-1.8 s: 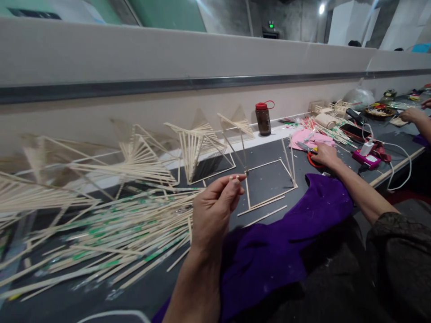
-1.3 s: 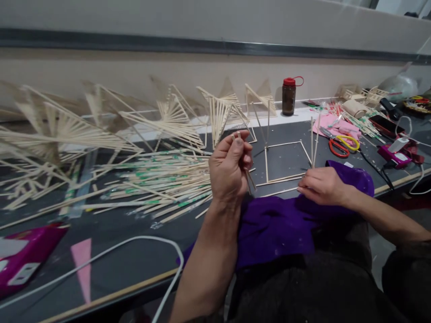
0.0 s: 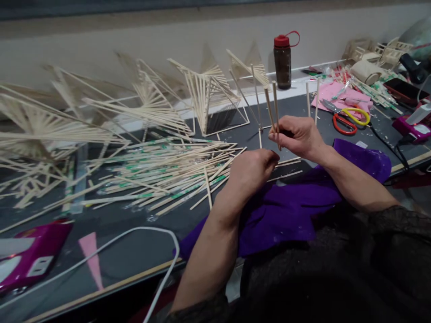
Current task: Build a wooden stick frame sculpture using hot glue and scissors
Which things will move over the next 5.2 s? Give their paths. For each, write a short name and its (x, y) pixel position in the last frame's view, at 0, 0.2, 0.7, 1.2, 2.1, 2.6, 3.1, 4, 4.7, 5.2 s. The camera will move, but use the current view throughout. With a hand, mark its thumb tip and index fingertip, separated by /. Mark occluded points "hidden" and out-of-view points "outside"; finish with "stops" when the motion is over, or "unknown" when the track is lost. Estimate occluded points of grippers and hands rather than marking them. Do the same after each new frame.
thin wooden stick: (270, 111) (266, 114) (269, 116) (271, 122) (265, 116) (258, 128) (257, 127) (266, 139) (268, 143) (268, 148)
thin wooden stick: (277, 115) (273, 115) (273, 122) (275, 124) (263, 133) (264, 146) (255, 136) (237, 142) (233, 144) (233, 146)
left hand: (275, 162)/(279, 164) (283, 169)/(284, 169) (282, 171)/(282, 169) (282, 172)/(279, 179) (270, 157)/(267, 157) (261, 172)/(257, 174) (264, 162)/(258, 165) (269, 141)/(266, 141) (273, 144)/(270, 145) (272, 143)/(270, 147)
right hand: (268, 134)/(277, 143) (269, 138)/(277, 144) (268, 138)/(274, 145) (268, 136)/(274, 142) (265, 140)/(264, 146) (267, 150)/(266, 154) (262, 148)/(262, 151) (354, 113)/(353, 113) (354, 112)/(355, 111) (357, 116)/(362, 116)

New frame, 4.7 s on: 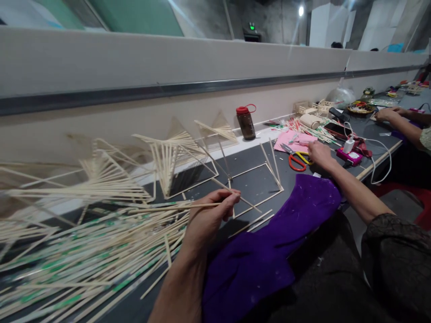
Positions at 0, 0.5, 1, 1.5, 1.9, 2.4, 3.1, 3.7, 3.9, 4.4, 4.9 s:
pink hot glue gun: (307, 141) (310, 144) (316, 134) (300, 126) (254, 154) (253, 156) (248, 157) (262, 151) (262, 153) stops
thin wooden stick: (237, 196) (238, 200) (238, 200) (224, 199) (224, 203) (229, 204) (230, 202) stops
thin wooden stick: (202, 205) (202, 207) (197, 209) (158, 214) (165, 208) (166, 207) (173, 208) (181, 207) stops
left hand: (241, 195)/(239, 196) (240, 195)/(240, 198) (238, 195)/(239, 198) (218, 191)/(219, 196) (225, 194)/(226, 190) (230, 194)/(232, 191) (234, 193)/(232, 192) (237, 196)/(238, 192) stops
right hand: (309, 150)/(310, 149) (313, 151)/(318, 150) (319, 134)/(316, 139) (303, 146)/(304, 146) (268, 177)/(264, 172) (269, 183)/(260, 172) (258, 177)/(257, 170) (264, 168)/(264, 163) (264, 169)/(266, 166) stops

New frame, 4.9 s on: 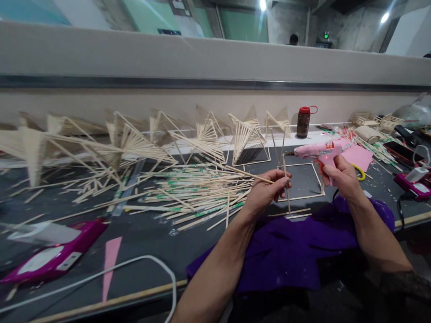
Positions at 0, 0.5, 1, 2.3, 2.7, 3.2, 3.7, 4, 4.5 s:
pink hot glue gun: (325, 152) (325, 152) (325, 151) (326, 150) (329, 148) (381, 130) (365, 149) (361, 154) (360, 156)
right hand: (323, 167)/(323, 165) (323, 167)/(322, 164) (322, 167)/(323, 164) (325, 166)/(325, 162) (330, 163)/(328, 161) (374, 136)/(373, 142) unknown

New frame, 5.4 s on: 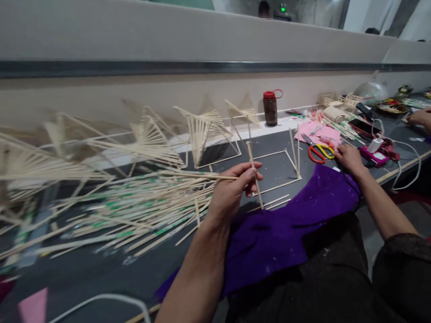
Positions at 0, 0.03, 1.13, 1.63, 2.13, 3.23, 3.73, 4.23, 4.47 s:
thin wooden stick: (256, 176) (255, 176) (255, 177) (264, 165) (258, 169) (245, 171) (249, 174) stops
thin wooden stick: (211, 176) (211, 177) (204, 169) (236, 180) (235, 174) (240, 177) stops
left hand: (258, 170)/(259, 166) (258, 170)/(259, 166) (245, 157)/(252, 170) (248, 202)/(247, 206) (252, 199)/(249, 201) (252, 198)/(249, 202) (251, 199)/(250, 202) (247, 198)/(247, 202) (247, 198)/(246, 203)
right hand: (335, 152)/(336, 151) (335, 152)/(336, 151) (251, 180)/(245, 179) (256, 166)/(258, 172) (252, 169)/(252, 174) (242, 177)/(247, 183) (248, 176)/(250, 182) (252, 190)/(250, 193) (251, 189)/(250, 193)

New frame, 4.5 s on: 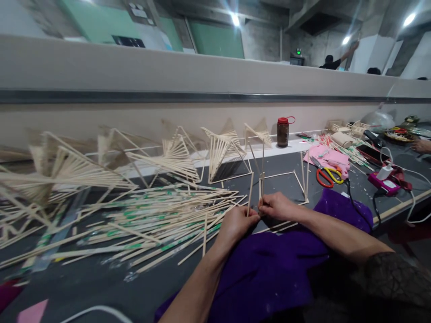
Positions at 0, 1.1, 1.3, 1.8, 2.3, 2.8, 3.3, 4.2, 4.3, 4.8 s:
thin wooden stick: (251, 195) (249, 193) (250, 193) (250, 193) (250, 195) (254, 191) (252, 191) (285, 182) (288, 184) (298, 201)
left hand: (256, 218)/(255, 223) (257, 215)/(253, 221) (257, 214)/(254, 221) (258, 214)/(253, 222) (260, 213)/(255, 222) (261, 218)/(260, 222) (260, 213)/(258, 219) (304, 184)/(308, 187) (304, 188)/(308, 188) (298, 186)/(296, 185)
right hand: (261, 209)/(259, 213) (261, 210)/(259, 213) (261, 210)/(259, 213) (262, 210)/(258, 213) (263, 210)/(260, 213) (264, 209)/(262, 212) (268, 207)/(266, 209) (302, 205)/(306, 216) (307, 214)/(311, 225) (313, 230)/(310, 237)

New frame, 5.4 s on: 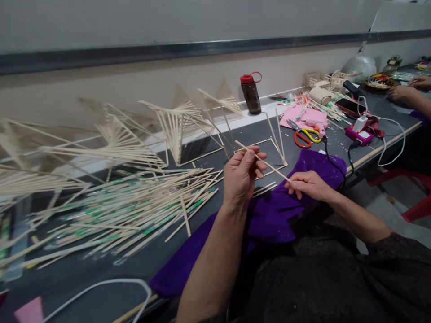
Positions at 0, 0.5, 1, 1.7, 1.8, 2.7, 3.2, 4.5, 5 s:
thin wooden stick: (264, 162) (264, 164) (262, 162) (262, 161) (260, 163) (218, 151) (218, 159) (237, 160) (236, 160)
left hand: (258, 149)/(258, 151) (262, 151)/(260, 155) (258, 150)/(257, 154) (251, 148)/(250, 153) (250, 147)/(250, 153) (220, 140)/(221, 147) (220, 148)/(220, 153) (228, 169)/(224, 162) (229, 168)/(229, 162)
right hand: (289, 185)/(285, 189) (291, 187)/(286, 194) (292, 187)/(287, 193) (292, 181)/(289, 189) (292, 182)/(289, 190) (272, 162)/(260, 165) (255, 167)/(258, 174) (238, 168)/(239, 170) (238, 169)/(238, 171)

